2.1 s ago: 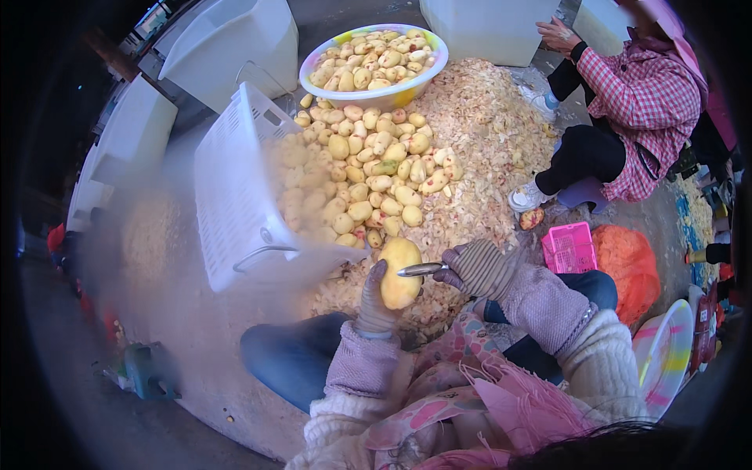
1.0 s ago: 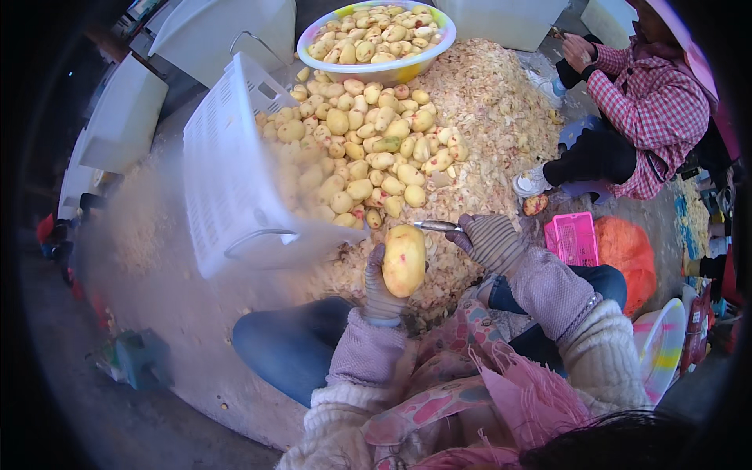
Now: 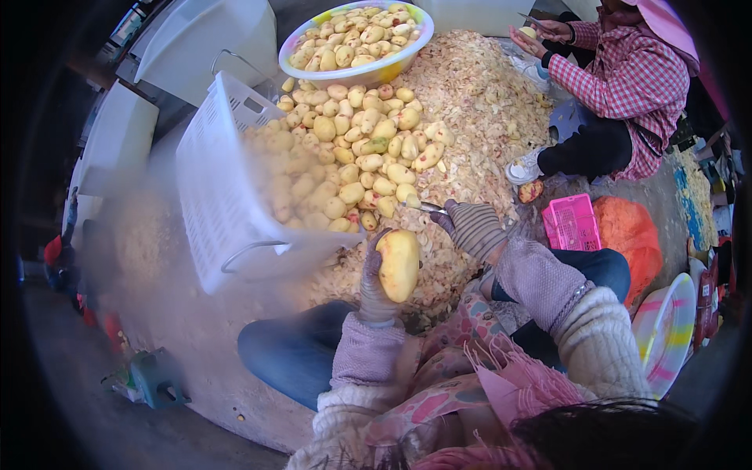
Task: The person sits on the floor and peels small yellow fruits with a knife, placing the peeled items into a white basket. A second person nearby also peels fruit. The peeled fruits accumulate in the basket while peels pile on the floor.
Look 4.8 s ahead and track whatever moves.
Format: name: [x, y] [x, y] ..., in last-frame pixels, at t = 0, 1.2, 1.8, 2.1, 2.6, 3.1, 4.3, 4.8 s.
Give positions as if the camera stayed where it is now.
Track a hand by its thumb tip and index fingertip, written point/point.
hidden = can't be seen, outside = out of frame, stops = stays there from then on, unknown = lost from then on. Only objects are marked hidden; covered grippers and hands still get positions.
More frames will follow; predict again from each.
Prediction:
large yellow potato: [398, 264] [405, 251] [401, 251] [403, 252] [405, 250] [405, 254] [386, 260] [393, 259]
metal peeling knife: [430, 208] [421, 241] [429, 229] [422, 247] [421, 252] [437, 238] [424, 242] [427, 240]
left hand: [372, 252]/[392, 232] [423, 266]/[391, 234] [417, 268]/[391, 240] [422, 275]/[391, 232] [423, 279]/[392, 225] [415, 275]/[392, 231] [350, 260]/[382, 228] [374, 247]/[389, 235]
right hand: [430, 240]/[449, 232] [434, 244]/[450, 234] [434, 254]/[449, 243] [438, 241]/[455, 231] [435, 250]/[449, 238] [447, 245]/[464, 234] [434, 257]/[448, 245] [432, 260]/[448, 246]

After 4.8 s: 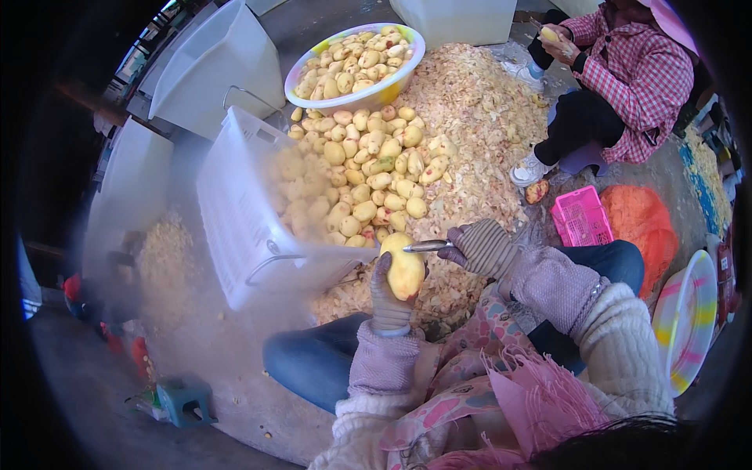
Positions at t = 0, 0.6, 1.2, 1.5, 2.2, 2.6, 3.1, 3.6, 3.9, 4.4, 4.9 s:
large yellow potato: [403, 266] [404, 268] [410, 272] [415, 275] [406, 273] [410, 270] [411, 271] [403, 271] stops
metal peeling knife: [432, 246] [432, 241] [429, 256] [423, 276] [436, 230] [433, 227] [430, 231] [439, 220] [436, 233] [428, 239] [436, 219]
left hand: [384, 256]/[398, 244] [375, 256]/[397, 241] [382, 256]/[412, 244] [387, 258]/[409, 247] [370, 258]/[399, 242] [382, 255]/[411, 244] [381, 255]/[404, 244] [374, 263]/[398, 247] [369, 261]/[393, 246] [369, 259]/[395, 243] [384, 268]/[394, 245]
right hand: [438, 263]/[453, 249] [443, 249]/[460, 238] [443, 256]/[458, 243] [440, 254]/[459, 241] [445, 246]/[462, 238] [437, 258]/[455, 245] [440, 249]/[459, 237] [437, 254]/[454, 242] [434, 272]/[448, 257] [434, 258]/[450, 246] [434, 244]/[454, 235]

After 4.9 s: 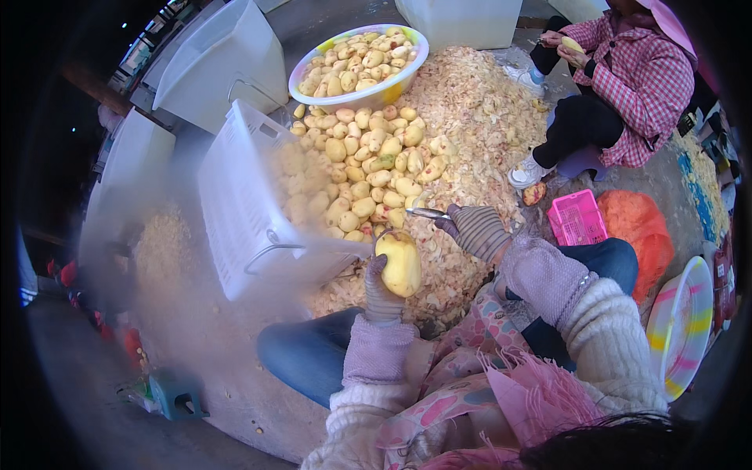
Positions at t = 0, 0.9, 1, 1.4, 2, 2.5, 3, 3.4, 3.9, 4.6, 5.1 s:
large yellow potato: [398, 262] [413, 260] [410, 255] [410, 257] [403, 263] [404, 265] [396, 265] [398, 265] [393, 260] [378, 263] [389, 243]
metal peeling knife: [434, 214] [437, 214] [417, 261] [437, 214] [422, 255] [432, 232] [432, 229] [416, 257] [414, 274] [418, 232] [422, 235]
left hand: [382, 260]/[392, 238] [426, 278]/[406, 240] [425, 277]/[404, 238] [423, 272]/[401, 235] [401, 280]/[397, 236] [383, 253]/[402, 232] [367, 255]/[398, 236] [369, 255]/[397, 239] [361, 253]/[390, 235] [348, 259]/[378, 236] [362, 253]/[370, 230]
right hand: [432, 238]/[451, 230] [436, 241]/[453, 233] [436, 247]/[450, 236] [436, 243]/[454, 237] [439, 235]/[454, 226] [440, 241]/[456, 230] [431, 256]/[447, 245] [432, 273]/[442, 259] [428, 265]/[438, 250] [421, 260]/[434, 248] [417, 251]/[421, 238]

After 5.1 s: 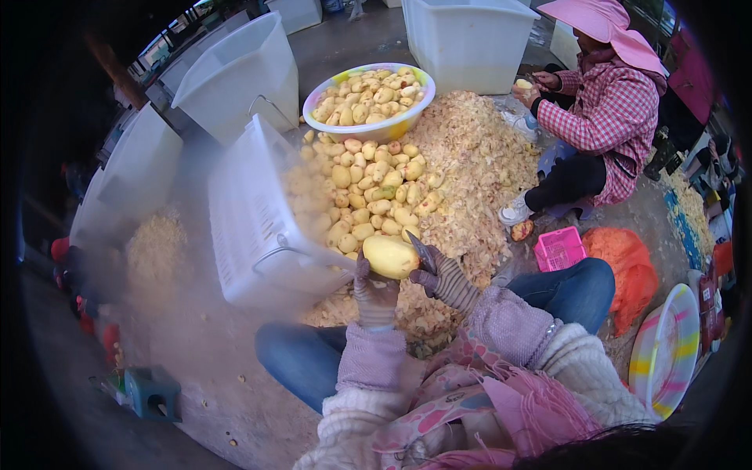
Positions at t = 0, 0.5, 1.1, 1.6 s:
large yellow potato: [390, 256] [411, 267] stops
metal peeling knife: [421, 250] [430, 234] [428, 245] [427, 255]
left hand: [365, 262]/[373, 245] [385, 263]/[418, 251] [400, 269]/[409, 248] [410, 273]/[409, 251]
right hand: [416, 263]/[419, 255] [435, 251]/[450, 242] [441, 249]/[455, 242] [440, 257]/[452, 251]

